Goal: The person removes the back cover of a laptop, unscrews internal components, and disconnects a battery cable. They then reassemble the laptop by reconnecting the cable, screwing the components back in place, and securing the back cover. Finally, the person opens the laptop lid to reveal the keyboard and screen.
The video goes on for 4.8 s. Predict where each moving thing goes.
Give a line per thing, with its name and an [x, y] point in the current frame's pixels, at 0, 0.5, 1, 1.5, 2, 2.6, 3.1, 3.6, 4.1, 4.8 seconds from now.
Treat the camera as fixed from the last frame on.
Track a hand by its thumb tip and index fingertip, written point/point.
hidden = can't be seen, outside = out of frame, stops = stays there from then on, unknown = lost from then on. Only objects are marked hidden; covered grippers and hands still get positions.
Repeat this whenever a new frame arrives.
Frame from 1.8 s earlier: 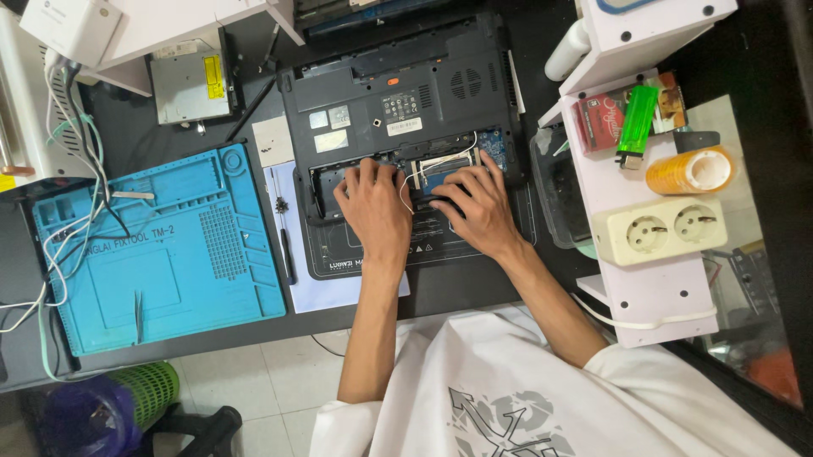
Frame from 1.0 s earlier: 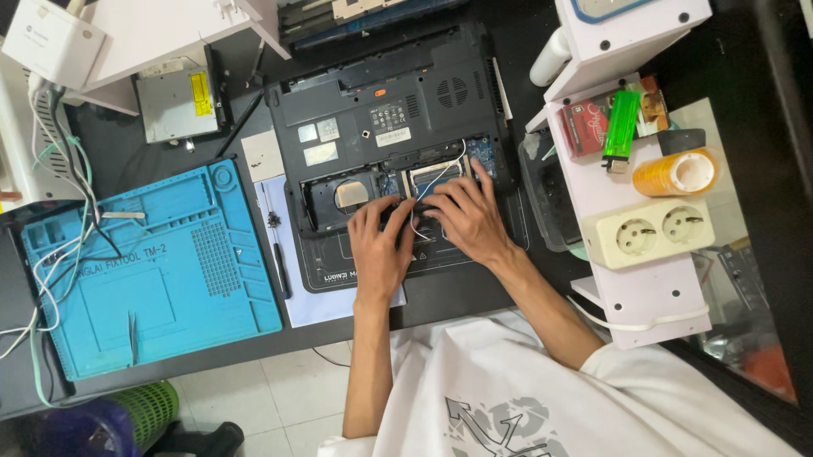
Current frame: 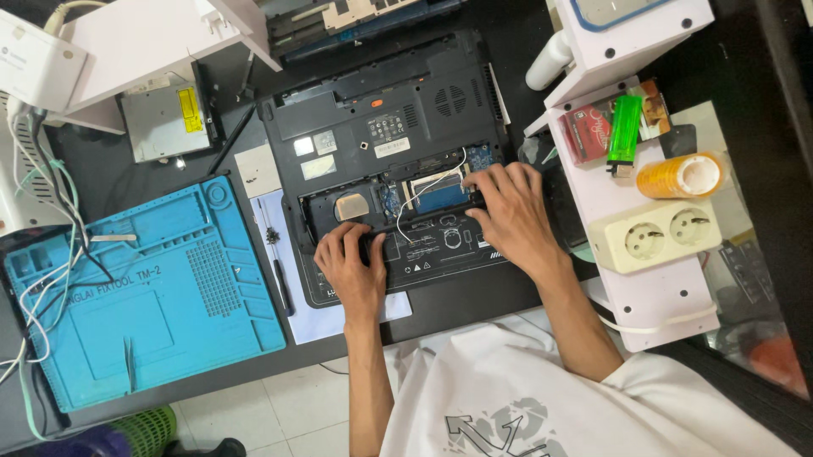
left hand: [381, 235]/[366, 228] [384, 236]/[367, 229] [384, 236]/[365, 228] [308, 213]/[286, 220] [309, 213]/[284, 223] [304, 194]/[272, 185] [291, 160]/[274, 167] [285, 157]/[282, 168] [287, 134]/[283, 162] [240, 128]/[290, 154]
right hand: [472, 214]/[468, 186] [470, 214]/[466, 195] [462, 219]/[463, 190] [361, 258]/[344, 225] [358, 248]/[321, 212] [360, 253]/[322, 216] [358, 252]/[320, 216] [342, 245]/[324, 218] stops

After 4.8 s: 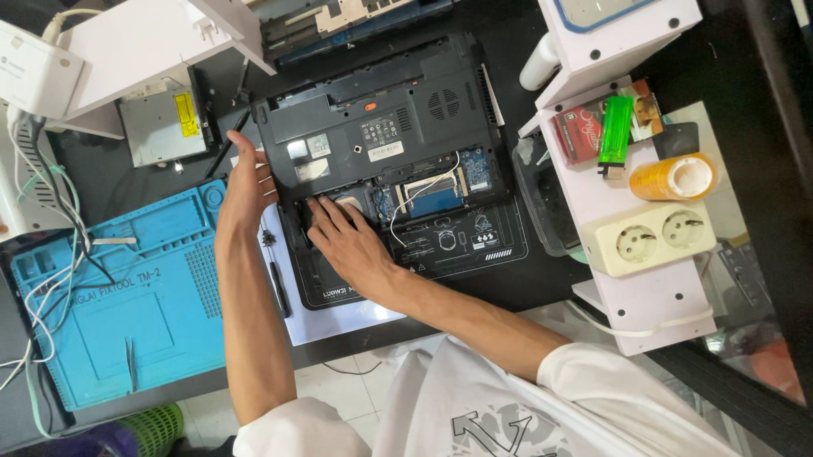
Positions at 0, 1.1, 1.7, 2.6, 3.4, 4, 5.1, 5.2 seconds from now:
left hand: [230, 133]/[284, 157] [243, 102]/[269, 123] [252, 148]/[251, 140] [310, 249]/[286, 234] [301, 223]/[277, 223] [301, 220]/[274, 219] [306, 220]/[268, 210] [327, 228]/[288, 215]
right hand: [332, 249]/[316, 220] [334, 246]/[315, 218] [341, 247]/[321, 232] [345, 244]/[334, 231] [484, 180]/[508, 153] [488, 176]/[512, 151] stops

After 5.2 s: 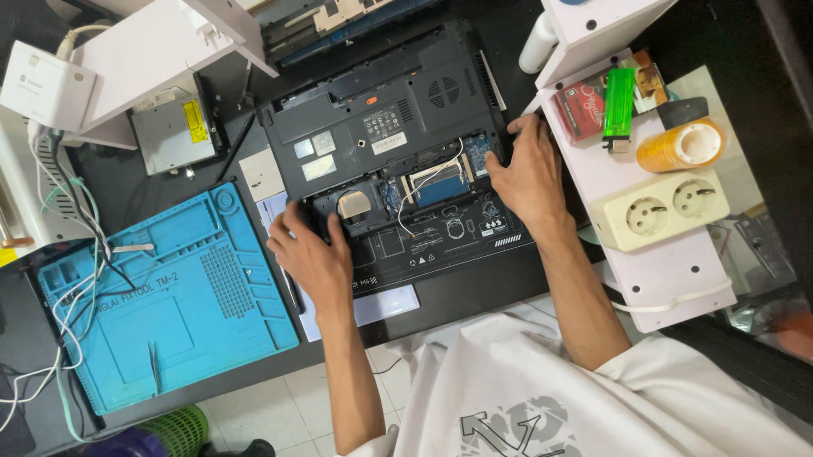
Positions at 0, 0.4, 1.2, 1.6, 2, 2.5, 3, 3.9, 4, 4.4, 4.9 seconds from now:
left hand: [336, 217]/[299, 204] [406, 226]/[377, 206] [394, 228]/[379, 222] [397, 227]/[379, 224] [396, 226]/[378, 223] [398, 227]/[378, 224] [386, 229]/[373, 223] [363, 234]/[356, 218] stops
right hand: [489, 153]/[515, 125] [488, 154]/[517, 123] [487, 157]/[516, 125] [487, 157]/[515, 124] [437, 216]/[439, 198] [427, 219]/[429, 203] stops

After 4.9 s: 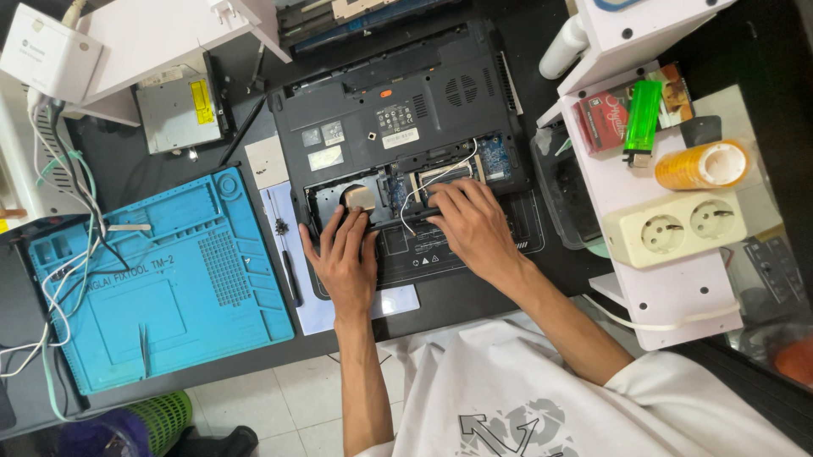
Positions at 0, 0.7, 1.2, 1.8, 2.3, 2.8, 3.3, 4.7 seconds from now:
black Acer laptop: [399, 128] [396, 126] [396, 128] [396, 131] [400, 126] [397, 130] [389, 127] [350, 112]
left hand: [373, 231]/[365, 214] [376, 234]/[365, 214] [370, 231]/[367, 214] [318, 209]/[289, 193] [315, 204]/[285, 188] [302, 203]/[280, 190] [484, 230]/[455, 192] [396, 210]/[376, 196]
right hand: [432, 220]/[434, 204] [439, 217]/[431, 203] [439, 219]/[434, 204] [487, 153]/[527, 110] [498, 151]/[532, 107] [506, 163]/[516, 105] [480, 202]/[509, 106] [439, 143]/[414, 112]

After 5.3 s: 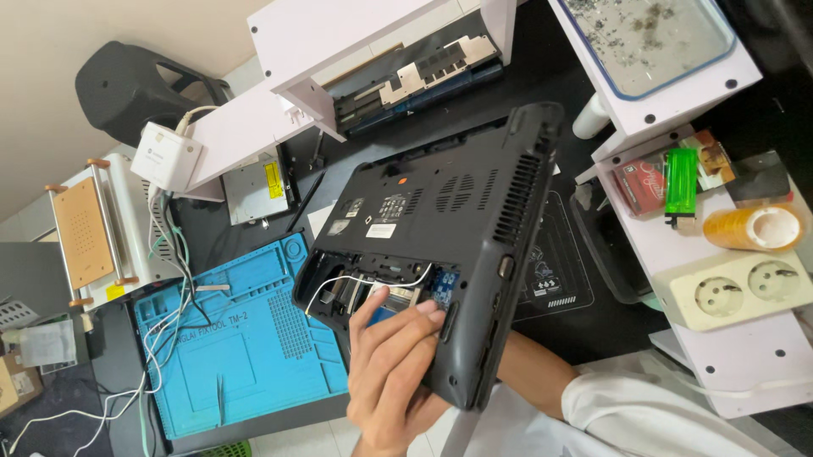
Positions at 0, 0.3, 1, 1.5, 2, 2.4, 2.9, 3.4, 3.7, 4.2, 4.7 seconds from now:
black Acer laptop: [426, 241] [407, 253] [442, 253] [446, 229] [439, 218] [433, 213] [435, 210] stops
left hand: [463, 360]/[430, 339] outside/[293, 419] [361, 336]/[364, 325] [382, 311]/[385, 307] [380, 306]/[386, 312] [363, 304]/[360, 313] [355, 292]/[342, 293] [427, 299]/[396, 268] [437, 297]/[415, 272] [429, 296]/[429, 302] [409, 275]/[407, 280]
right hand: [460, 216]/[439, 191] [487, 214]/[465, 183] [518, 205]/[530, 163] [510, 183]/[522, 141] [497, 167]/[529, 136] [493, 158]/[534, 127] [496, 158]/[535, 121] [478, 307]/[468, 299] [484, 318]/[464, 294] [488, 316]/[470, 298] [485, 314]/[475, 301]

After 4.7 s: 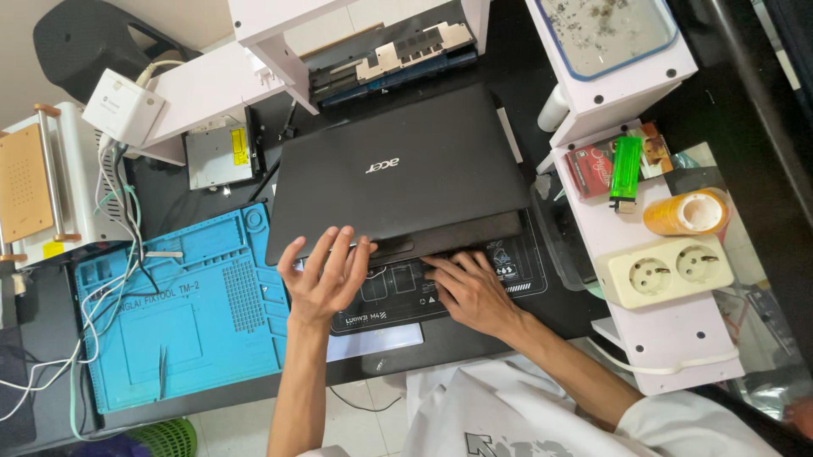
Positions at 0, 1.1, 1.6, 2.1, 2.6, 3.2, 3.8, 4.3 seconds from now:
black Acer laptop: [398, 178] [406, 164] [394, 161] [387, 151] [396, 159] [395, 167] [407, 190] [409, 187]
left hand: [368, 240]/[365, 241] [319, 118]/[296, 117] [339, 153]/[314, 150] [352, 187]/[327, 171] [365, 234]/[363, 197] [362, 214]/[366, 200] [369, 228]/[373, 221] [361, 213]/[370, 202]
right hand: [440, 289]/[431, 276] [439, 286]/[432, 277] [430, 248]/[430, 239] [438, 222]/[428, 237] [442, 221]/[427, 229] [441, 227]/[437, 239] [457, 265]/[454, 272] [465, 254]/[452, 261]

